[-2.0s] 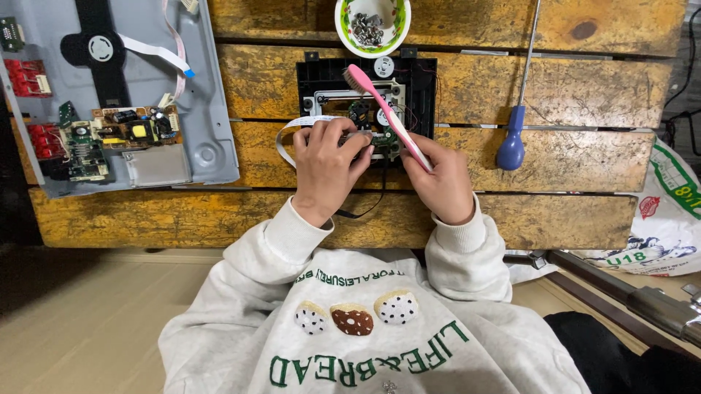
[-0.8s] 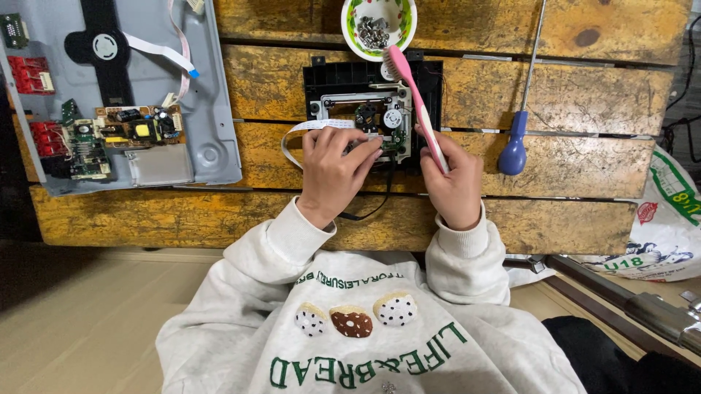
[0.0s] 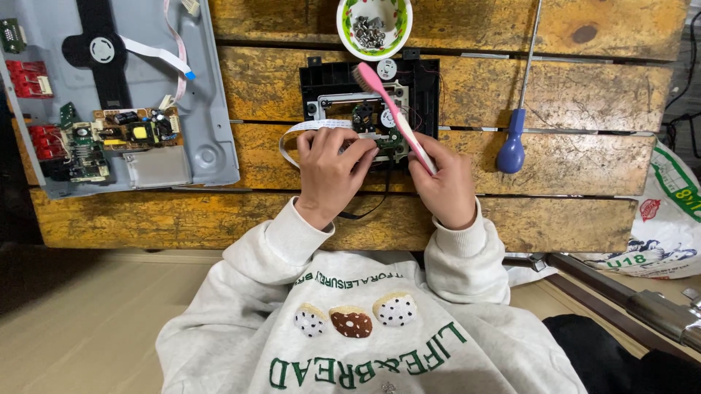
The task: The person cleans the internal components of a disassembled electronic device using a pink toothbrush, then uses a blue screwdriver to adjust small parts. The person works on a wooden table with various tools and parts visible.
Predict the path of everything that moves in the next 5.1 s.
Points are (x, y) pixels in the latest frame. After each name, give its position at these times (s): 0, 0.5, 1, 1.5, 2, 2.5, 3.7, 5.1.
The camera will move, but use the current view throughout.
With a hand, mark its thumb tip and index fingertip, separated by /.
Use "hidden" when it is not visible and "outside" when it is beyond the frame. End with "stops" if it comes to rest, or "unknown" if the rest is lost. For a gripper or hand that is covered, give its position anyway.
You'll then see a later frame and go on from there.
pink toothbrush: (396, 116) (394, 118) (391, 120) (389, 116) (387, 116) (384, 118) (415, 107) (428, 153)
left hand: (374, 146)/(371, 148) (375, 152)/(370, 145) (376, 146)/(371, 140) (374, 150)/(371, 141) (371, 151)/(375, 148) (372, 150)/(373, 144) (372, 151)/(372, 140) (394, 183)/(372, 116)
right hand: (414, 155)/(404, 133) (411, 156)/(401, 140) (405, 152)/(397, 135) (400, 145)/(404, 132) (400, 145)/(403, 133) (400, 148)/(403, 139) (426, 147)/(417, 133) (433, 202)/(439, 170)

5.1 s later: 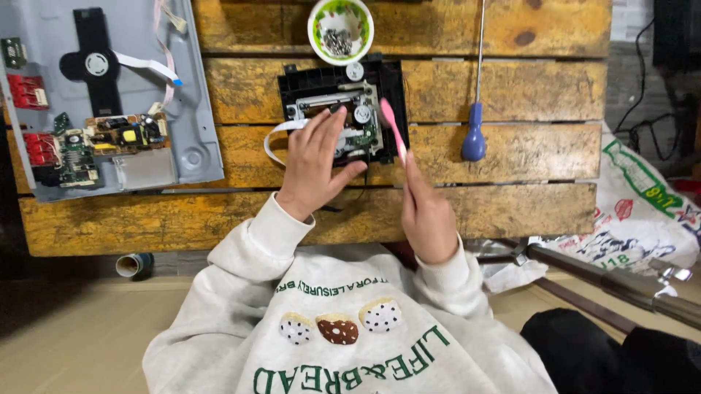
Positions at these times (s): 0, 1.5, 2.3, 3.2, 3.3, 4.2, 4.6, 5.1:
pink toothbrush: (398, 140) (415, 148) (420, 126) (426, 163) (427, 147) (429, 125) (432, 165) (435, 102)
left hand: (368, 167)/(344, 108) (358, 167)/(346, 112) stops
right hand: (407, 186)/(408, 154) (423, 187)/(419, 159) (432, 174)/(425, 142) (442, 198)/(434, 176) (443, 187)/(437, 162) (431, 175)/(426, 143) (450, 204)/(440, 177) (443, 138)/(455, 105)

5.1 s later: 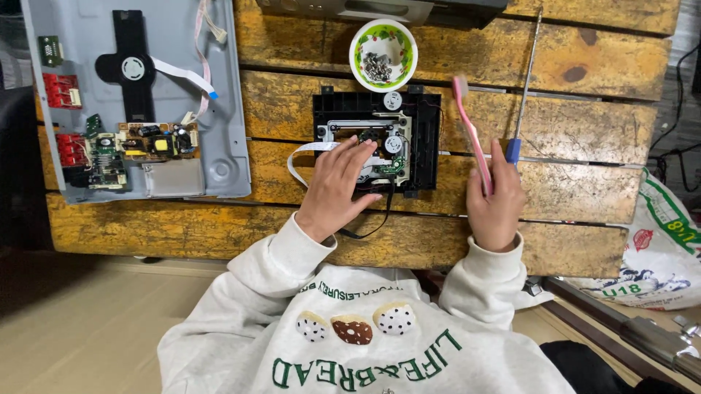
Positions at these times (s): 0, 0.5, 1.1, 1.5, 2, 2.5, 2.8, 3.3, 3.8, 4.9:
pink toothbrush: (473, 137) (453, 128) (466, 130) (472, 128) stops
blue-handled screwdriver: (518, 126) (518, 126) (518, 126) (518, 126) (523, 130) (552, 129) (606, 137) (585, 179) (572, 195) (570, 208)
left hand: (381, 195)/(376, 144) (368, 196)/(369, 163) (324, 179)/(328, 170) (323, 222)/(289, 225) (293, 212)/(278, 208) (335, 97)/(323, 111) (379, 52)/(386, 55) (382, 48)/(391, 39) (386, 47)/(393, 42) (383, 158)/(406, 154)
right hand: (476, 172)/(493, 142) (458, 174)/(475, 148) (468, 174)/(465, 170) (470, 179)/(462, 172) (503, 174)/(532, 160) (565, 172)/(562, 163) (621, 204)/(600, 190) (636, 222)/(606, 210) (632, 217)/(605, 215) (627, 213)/(603, 215)

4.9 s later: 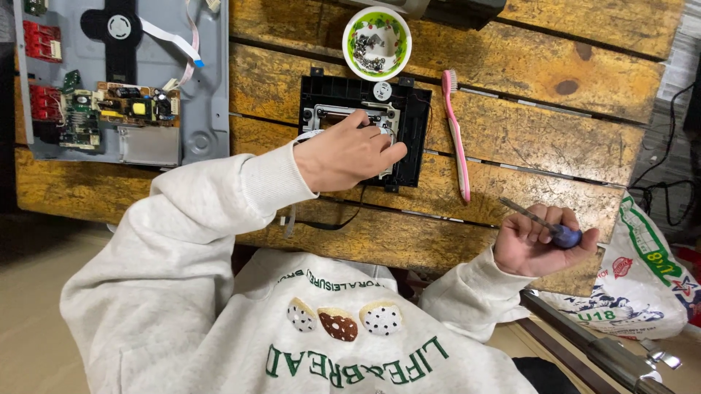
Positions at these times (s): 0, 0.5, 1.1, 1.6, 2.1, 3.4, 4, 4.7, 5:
blue-handled screwdriver: (542, 223) (533, 221) (526, 220) (520, 216) (517, 216) (509, 209) stops
left hand: (365, 154)/(387, 153) (355, 202)/(369, 203) (357, 199)/(379, 192) (376, 63)/(382, 50) (380, 66)/(384, 57) (367, 146)/(347, 153) (379, 139)/(380, 140) (368, 110)/(379, 108) (370, 117)/(379, 111)
right hand: (595, 234)/(572, 233) (590, 231)/(567, 231) (589, 231)/(563, 229) (587, 227)/(562, 229) (586, 223)/(559, 226) (578, 222)/(556, 220) stops

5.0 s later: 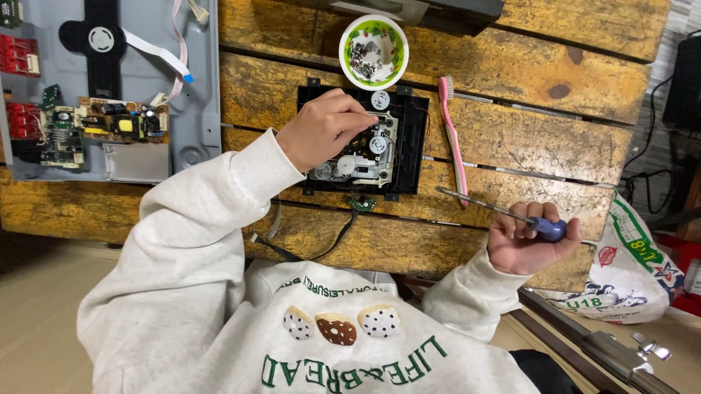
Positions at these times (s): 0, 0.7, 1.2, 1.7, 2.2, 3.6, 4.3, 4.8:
blue-handled screwdriver: (508, 214) (502, 212) (505, 211) (485, 209) (497, 209) (489, 220) (488, 221) (493, 218)
left hand: (368, 126)/(376, 121) (379, 173)/(380, 171) (387, 177)/(380, 174) (382, 184)/(382, 184) (377, 170)/(371, 165) (377, 170)/(371, 170) (380, 162)/(391, 153) (382, 168)/(380, 163)

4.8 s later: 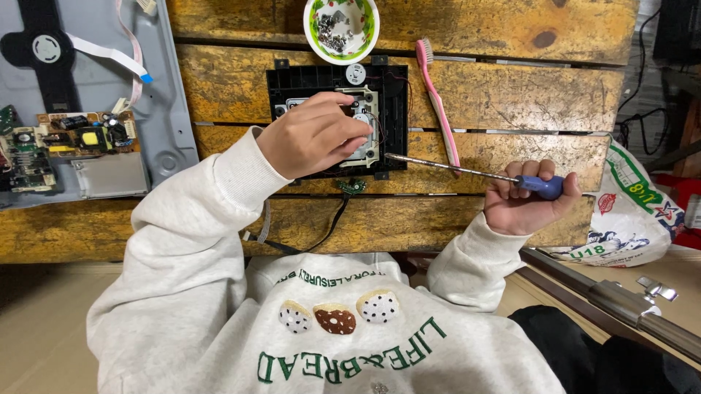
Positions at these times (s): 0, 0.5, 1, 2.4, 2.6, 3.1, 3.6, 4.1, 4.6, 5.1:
left hand: (366, 138)/(362, 132) (314, 18)/(315, 18) (322, 6)/(343, 10) (323, 25)/(328, 18) (330, 36)/(311, 49) (350, 135)/(351, 133) (361, 132)/(360, 139) (371, 127)/(372, 132) (371, 131)/(370, 139) (356, 122)/(361, 128)

